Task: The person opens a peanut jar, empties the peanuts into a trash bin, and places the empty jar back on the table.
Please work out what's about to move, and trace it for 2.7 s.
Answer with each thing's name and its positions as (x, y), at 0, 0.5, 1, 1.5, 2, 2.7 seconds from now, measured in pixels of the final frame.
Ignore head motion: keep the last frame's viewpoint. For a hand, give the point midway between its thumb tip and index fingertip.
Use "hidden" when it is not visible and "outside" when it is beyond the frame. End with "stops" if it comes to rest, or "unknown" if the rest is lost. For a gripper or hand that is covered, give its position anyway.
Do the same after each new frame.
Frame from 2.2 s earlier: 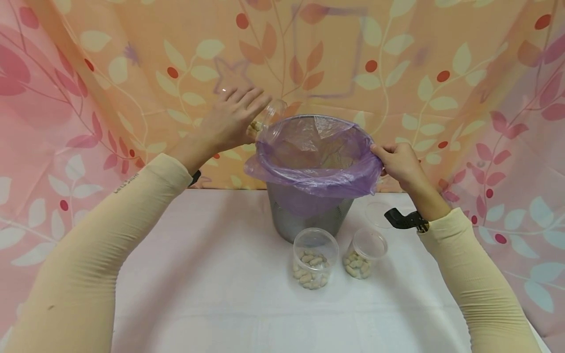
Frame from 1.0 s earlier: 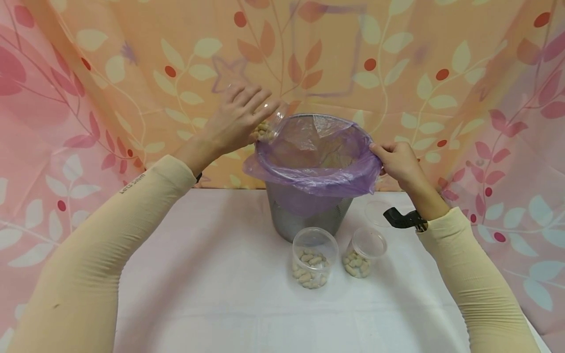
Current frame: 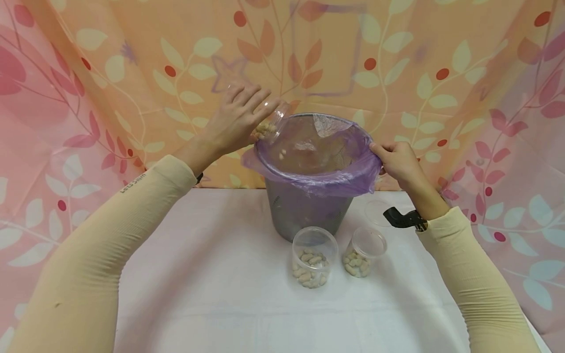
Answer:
clear plastic jar: (259, 113) (259, 113) (262, 113) (263, 113) (265, 113) (273, 120)
left hand: (266, 121) (267, 120) (269, 119) (270, 123) (274, 119) (280, 129)

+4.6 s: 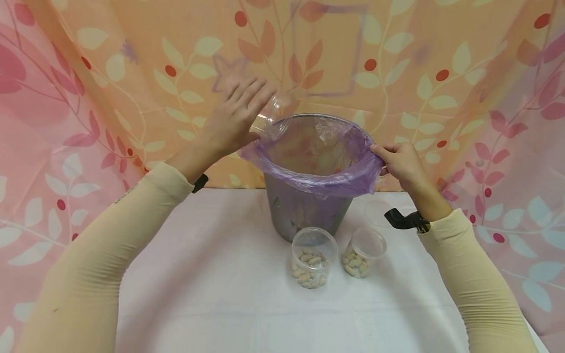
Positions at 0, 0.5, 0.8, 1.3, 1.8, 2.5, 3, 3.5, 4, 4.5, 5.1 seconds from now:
clear plastic jar: (258, 103) (246, 95) (231, 99) (206, 130) (198, 171) (217, 213) (227, 233) (232, 243) stops
left hand: (264, 112) (241, 99) (226, 101) (200, 132) (189, 175) (208, 215) (220, 231) (223, 244) stops

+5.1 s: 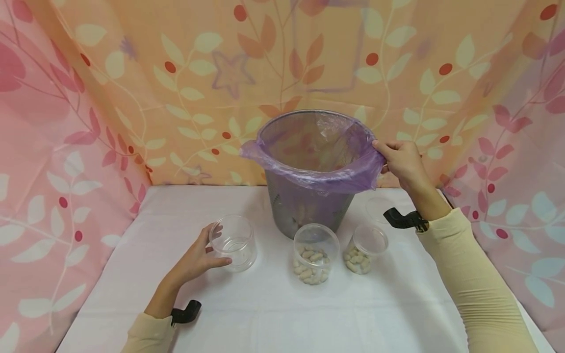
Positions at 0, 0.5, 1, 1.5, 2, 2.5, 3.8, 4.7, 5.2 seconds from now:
left hand: (223, 242) (220, 238) (222, 234) (229, 224) (247, 221) (276, 235) (303, 250) stops
right hand: (371, 144) (373, 144) (373, 145) (376, 148) (379, 174) (373, 199) (325, 252) (319, 254) (317, 255)

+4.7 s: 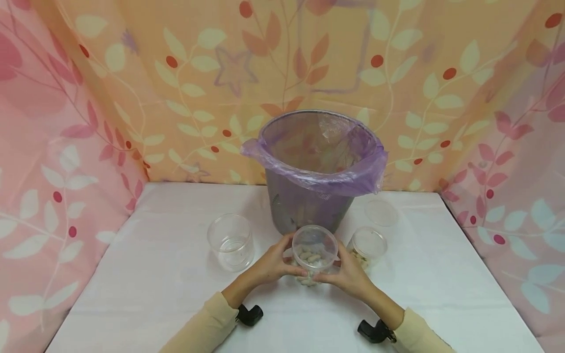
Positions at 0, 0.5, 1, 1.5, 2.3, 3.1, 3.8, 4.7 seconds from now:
clear plastic jar with peanuts: (313, 256) (312, 256) (313, 257) (312, 257) (311, 253) (315, 243) (317, 250) (315, 257)
clear plastic lid: (315, 246) (313, 247) (314, 248) (313, 247) (313, 241) (316, 231) (318, 235) (319, 238)
left hand: (304, 254) (303, 255) (303, 255) (302, 256) (302, 250) (306, 243) (309, 247) (312, 251)
right hand: (318, 256) (316, 256) (316, 257) (316, 256) (315, 251) (320, 243) (335, 234) (306, 241)

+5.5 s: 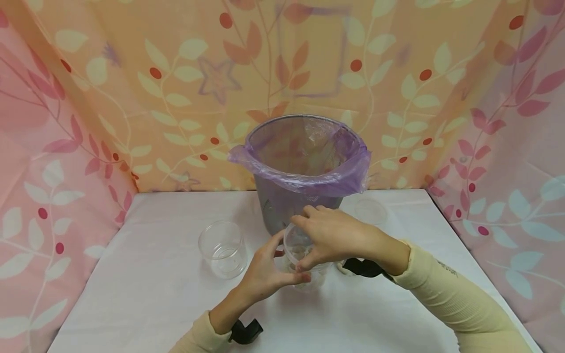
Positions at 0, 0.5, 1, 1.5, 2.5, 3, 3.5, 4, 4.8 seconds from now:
right hand: (294, 247) (299, 264) (289, 247) (291, 239) (289, 255) (291, 247) (293, 249) (299, 253) (299, 244)

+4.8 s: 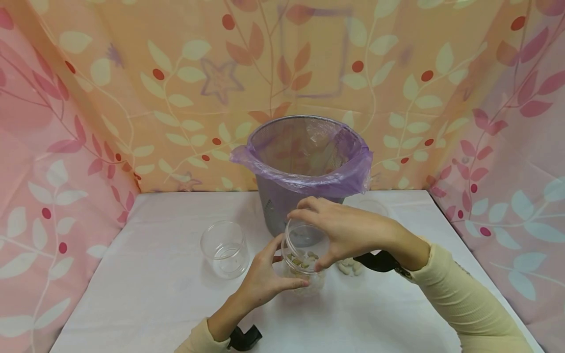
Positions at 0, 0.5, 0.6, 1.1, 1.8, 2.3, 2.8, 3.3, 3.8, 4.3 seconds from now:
clear plastic lid: (310, 235) (313, 229) (317, 225) (344, 204) (377, 172) (398, 159) (405, 159) (412, 166) (414, 174) (413, 183)
right hand: (301, 244) (304, 235) (307, 230) (332, 204) (367, 173) (390, 155) (400, 152) (406, 158) (406, 167) (406, 176)

